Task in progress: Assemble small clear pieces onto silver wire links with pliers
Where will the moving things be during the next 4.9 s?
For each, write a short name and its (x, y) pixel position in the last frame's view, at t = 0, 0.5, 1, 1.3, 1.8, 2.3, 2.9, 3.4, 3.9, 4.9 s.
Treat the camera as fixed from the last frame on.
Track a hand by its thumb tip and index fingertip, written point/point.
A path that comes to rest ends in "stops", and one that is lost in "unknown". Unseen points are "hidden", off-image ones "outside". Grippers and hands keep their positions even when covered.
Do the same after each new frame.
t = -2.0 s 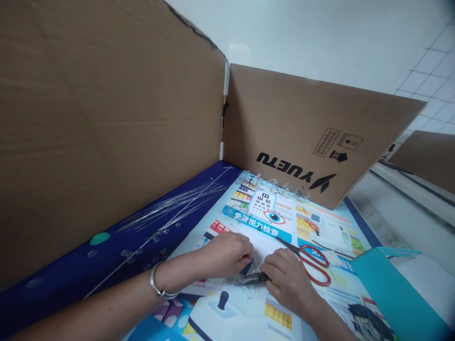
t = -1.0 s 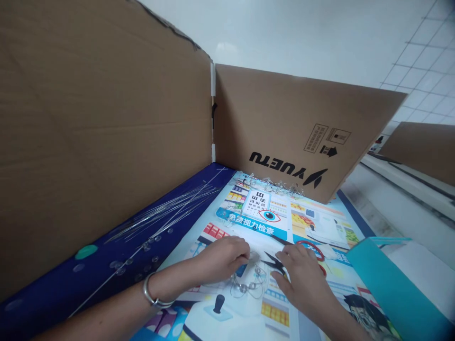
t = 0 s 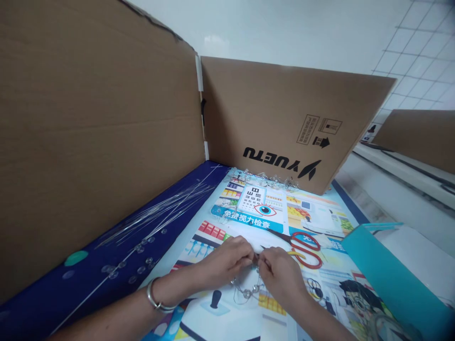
yellow-handled pliers: (285, 255) (285, 255) (285, 255) (285, 255) (285, 255) (285, 255) (285, 255) (285, 255) (285, 255) (279, 264)
silver wire links with clear beads: (246, 285) (246, 288) (245, 292) (246, 295) (246, 296) (244, 298) (243, 298) (242, 298) (241, 293) (243, 277)
left hand: (249, 258)/(250, 265) (249, 260)/(251, 267) (245, 262)/(251, 269) (245, 260)/(248, 265) (246, 264)/(252, 270) (245, 263)/(251, 266) (248, 264)/(247, 268) (246, 265)/(247, 270) (242, 260)/(245, 265) (242, 251)/(243, 255)
right hand: (266, 260)/(265, 268) (266, 263)/(264, 269) (261, 264)/(259, 275) (263, 269)/(263, 278) (260, 260)/(260, 279) (263, 274)/(256, 277) (262, 273)/(258, 281) (260, 274)/(256, 284) (259, 272)/(258, 284) (297, 284)/(286, 264)

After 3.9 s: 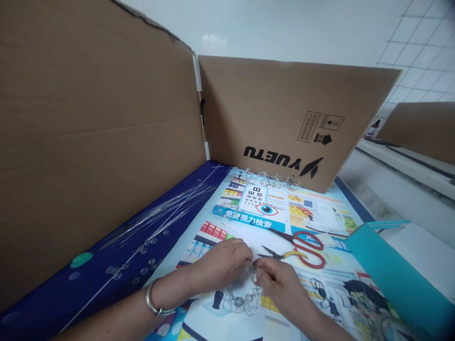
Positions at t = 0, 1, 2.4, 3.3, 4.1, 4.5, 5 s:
yellow-handled pliers: (285, 259) (281, 264) (272, 271) stops
silver wire links with clear beads: (242, 294) (244, 277) (242, 286) (241, 295) stops
left hand: (244, 261)/(246, 266) (243, 252)/(244, 256) (241, 259)/(245, 262) (242, 264)/(245, 268) stops
right hand: (260, 273)/(259, 284) (299, 285)/(288, 264) (273, 279)/(272, 272) (277, 287)/(276, 278) (273, 284)/(269, 272) (273, 283)/(270, 272) (273, 281)/(274, 274)

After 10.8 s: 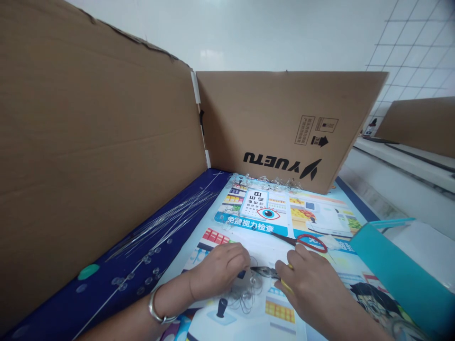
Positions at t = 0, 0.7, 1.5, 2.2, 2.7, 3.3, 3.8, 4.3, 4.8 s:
yellow-handled pliers: (279, 275) (286, 268) (278, 271) (279, 274) (280, 276) (279, 276) (279, 277) (280, 276) (280, 270)
silver wire links with clear beads: (245, 289) (248, 284) (247, 289) (245, 295) (244, 297) (244, 298) (243, 299) (243, 296) (241, 295)
left hand: (240, 265)/(247, 270) (237, 261)/(246, 266) (244, 260)/(245, 264) (243, 265)/(246, 270) (246, 268)/(248, 273) (243, 268)/(247, 274) (243, 271)/(248, 277) (247, 264)/(250, 270) (241, 263)/(237, 266)
right hand: (280, 281)/(281, 278) (287, 271)/(287, 266) (279, 275)/(281, 272) (281, 277)/(284, 275) (281, 279)/(283, 276) (281, 281)/(279, 274) (281, 279)/(281, 279) (280, 277)/(282, 277) (281, 273)/(280, 269)

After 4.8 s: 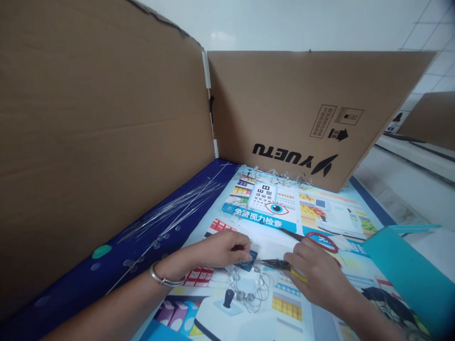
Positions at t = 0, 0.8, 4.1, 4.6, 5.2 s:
yellow-handled pliers: (289, 267) (278, 271) (285, 260) stops
silver wire links with clear beads: (249, 289) (248, 291) hidden (253, 273) (256, 276)
right hand: (290, 270)/(289, 266) (288, 270)/(279, 270) unknown

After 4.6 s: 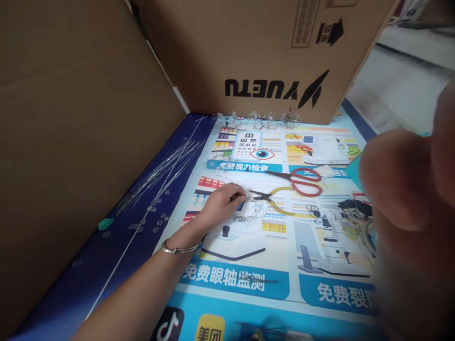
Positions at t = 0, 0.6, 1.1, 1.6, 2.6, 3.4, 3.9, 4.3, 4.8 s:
silver wire links with clear beads: (245, 210) (249, 211) (249, 211) (246, 217) (247, 214) (243, 203) (247, 206) (244, 196) (247, 199)
left hand: (244, 195)/(246, 199) (244, 197)/(246, 198) (243, 196)/(245, 198) (243, 196)/(245, 199) (247, 199)/(249, 196) (235, 185)/(245, 183) (241, 192)/(247, 190) (240, 185)/(243, 182) (247, 190)/(248, 185)

